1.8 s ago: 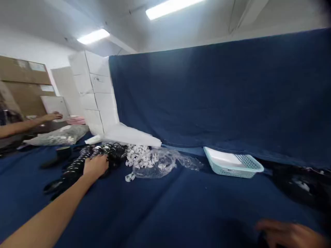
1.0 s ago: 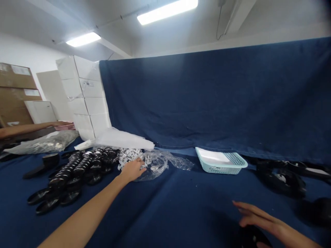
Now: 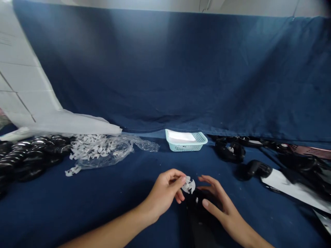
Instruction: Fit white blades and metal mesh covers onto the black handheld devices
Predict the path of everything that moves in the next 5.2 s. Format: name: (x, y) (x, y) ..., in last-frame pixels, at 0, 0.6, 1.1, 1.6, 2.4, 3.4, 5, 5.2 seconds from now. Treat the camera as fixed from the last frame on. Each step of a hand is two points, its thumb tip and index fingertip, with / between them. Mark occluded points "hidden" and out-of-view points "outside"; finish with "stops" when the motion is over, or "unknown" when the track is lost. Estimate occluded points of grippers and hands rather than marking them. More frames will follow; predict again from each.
black handheld lint remover: (200, 215) (197, 214) (199, 217) (200, 219) (201, 224) (197, 221) hidden (193, 206)
white blade rotor: (189, 185) (196, 190) (198, 193) (197, 192) (196, 197) (196, 197) hidden (195, 197)
left hand: (186, 177)/(187, 180) (190, 194)/(198, 191) (192, 199)/(200, 197) (193, 204)/(202, 200) (196, 214)/(204, 202) (190, 211)/(195, 198) (71, 151)/(68, 145) (69, 146)/(68, 145)
right hand: (204, 198)/(202, 178) (202, 213)/(198, 182) (202, 212)/(198, 183) (202, 212)/(199, 186) (204, 215)/(197, 194) (206, 217)/(196, 202) unknown

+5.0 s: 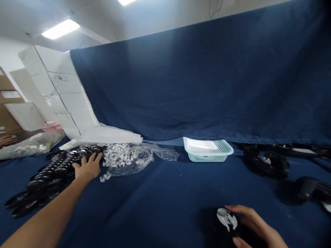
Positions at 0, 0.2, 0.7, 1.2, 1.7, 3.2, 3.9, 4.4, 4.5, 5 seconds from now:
black handheld lint remover: hidden (225, 230) (229, 238) (233, 238) (252, 225) (273, 226) (274, 229) (265, 220) (267, 218) (257, 219)
white blade rotor: hidden (225, 217) (227, 218) (230, 212) (243, 190) (243, 202) (242, 198) (239, 199) (242, 196) hidden
round metal mesh cover: hidden (97, 150) (131, 171) (183, 204) (184, 207) (231, 224) (231, 220) (228, 198) (229, 198) (233, 204)

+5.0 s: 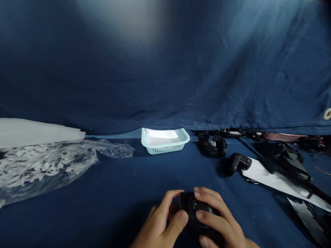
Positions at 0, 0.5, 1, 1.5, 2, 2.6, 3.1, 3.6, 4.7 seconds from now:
black handheld lint remover: (200, 218) (203, 223) (208, 224) (205, 220) (204, 219) (208, 225) (208, 222) (208, 225) (198, 214)
round metal mesh cover: (180, 207) (182, 209) (188, 208) (186, 202) (184, 199) (186, 200) (186, 202) (184, 205) (175, 201)
left hand: (186, 211)/(186, 196) (195, 231)/(189, 201) outside/(199, 227) (187, 224)/(186, 187) (189, 217)/(188, 188) (191, 216)/(188, 188) (191, 222)/(183, 187) (188, 225)/(185, 195) (178, 218)/(177, 199)
right hand: (203, 238)/(197, 219) (208, 234)/(201, 216) (203, 200)/(194, 189) (200, 200)/(193, 191) (198, 199)/(192, 190) (201, 199)/(195, 191) (201, 202)/(195, 192) (201, 206)/(192, 196) (197, 210)/(188, 187)

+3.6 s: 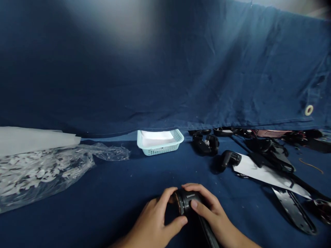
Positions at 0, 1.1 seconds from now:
black handheld lint remover: (199, 218) (191, 209)
round metal mesh cover: (179, 203) (170, 199)
left hand: (182, 220)/(180, 193) (173, 214)/(172, 197)
right hand: (193, 201)/(186, 193) (190, 205)/(182, 185)

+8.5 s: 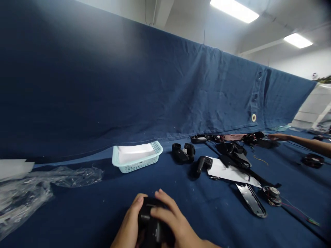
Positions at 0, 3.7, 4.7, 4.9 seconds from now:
black handheld lint remover: (154, 222) (162, 213) (161, 219) (159, 220)
round metal mesh cover: (140, 217) (142, 208) stops
left hand: (141, 197)/(152, 201) (149, 212)/(144, 195) (146, 209)/(144, 196) (145, 210)/(145, 197)
right hand: (158, 247)/(151, 215) (166, 202)/(157, 193) (165, 216)/(157, 198) (162, 226)/(156, 200)

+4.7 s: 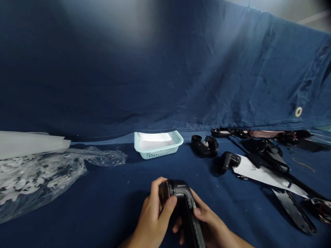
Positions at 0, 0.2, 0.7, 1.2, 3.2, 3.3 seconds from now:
black handheld lint remover: (187, 209) (186, 211) (186, 219) (187, 212) (199, 241) (203, 245)
round metal mesh cover: (165, 193) (166, 193) (164, 200) (166, 195) (185, 231) (187, 234)
left hand: (171, 196)/(168, 183) (171, 197)/(168, 183) (176, 208)/(168, 189) (175, 200)/(169, 186) outside/(198, 222) outside/(199, 224)
right hand: (194, 208)/(179, 186) (192, 219)/(180, 189) (192, 221)/(183, 202) (193, 198)/(181, 194) unknown

